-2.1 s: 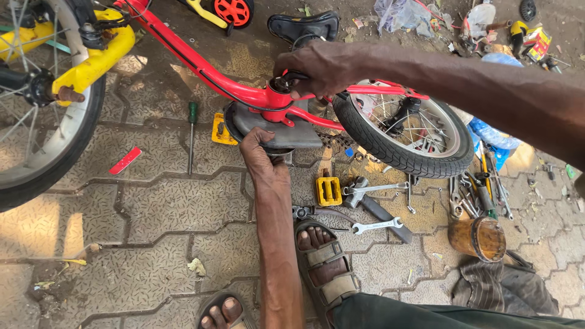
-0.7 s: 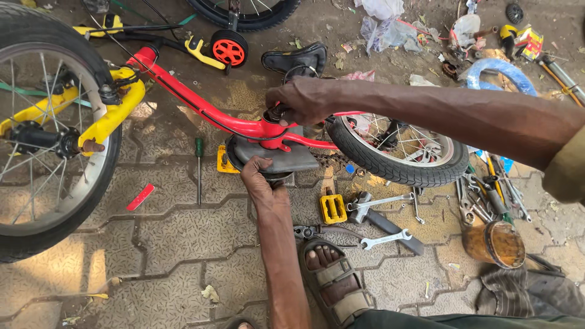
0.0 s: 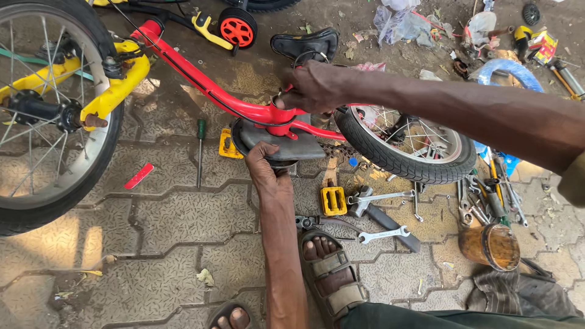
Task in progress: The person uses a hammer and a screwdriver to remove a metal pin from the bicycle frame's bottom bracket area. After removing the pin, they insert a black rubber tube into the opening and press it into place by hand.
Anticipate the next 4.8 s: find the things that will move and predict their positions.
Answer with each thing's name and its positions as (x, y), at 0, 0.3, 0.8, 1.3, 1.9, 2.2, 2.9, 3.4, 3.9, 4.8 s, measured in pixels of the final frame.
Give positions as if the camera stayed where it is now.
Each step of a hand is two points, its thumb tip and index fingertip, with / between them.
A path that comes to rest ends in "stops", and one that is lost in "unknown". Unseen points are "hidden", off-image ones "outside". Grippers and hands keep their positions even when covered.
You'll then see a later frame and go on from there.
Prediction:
right hand: (278, 103)/(296, 95) (276, 93)/(298, 99) (284, 103)/(285, 84) (275, 99)/(301, 95) (298, 109)/(295, 96) (290, 113)/(295, 95) (283, 108)/(293, 97) (278, 93)/(299, 95) (285, 91)/(303, 93) (292, 107)/(299, 94)

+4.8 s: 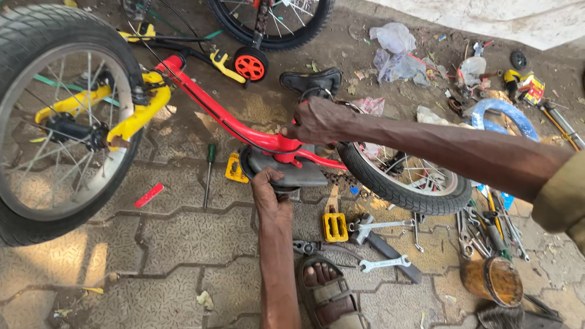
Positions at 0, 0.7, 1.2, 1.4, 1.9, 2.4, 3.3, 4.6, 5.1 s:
left hand: (276, 173)/(274, 170) (274, 172)/(273, 173) (276, 171)/(273, 169) (277, 170)/(274, 172) (279, 171)/(275, 165) (280, 167)/(278, 158) (281, 168)/(277, 163) stops
right hand: (297, 137)/(304, 126) (286, 132)/(312, 128) (291, 128)/(302, 121) (288, 125)/(305, 125) (289, 136)/(291, 120) (288, 129)/(307, 117) (290, 130)/(307, 116) (291, 132)/(304, 132) (287, 129)/(304, 122)

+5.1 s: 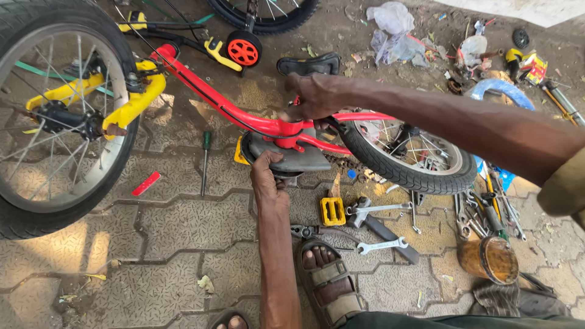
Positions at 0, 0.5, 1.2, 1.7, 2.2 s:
left hand: (275, 154)/(275, 152) (275, 155)/(275, 153) (278, 155)/(277, 151) (278, 154)/(274, 143) (271, 154)/(267, 137)
right hand: (285, 115)/(303, 107) (292, 114)/(308, 108) (297, 126)/(311, 114) (303, 121)/(310, 111) (287, 122)/(308, 114)

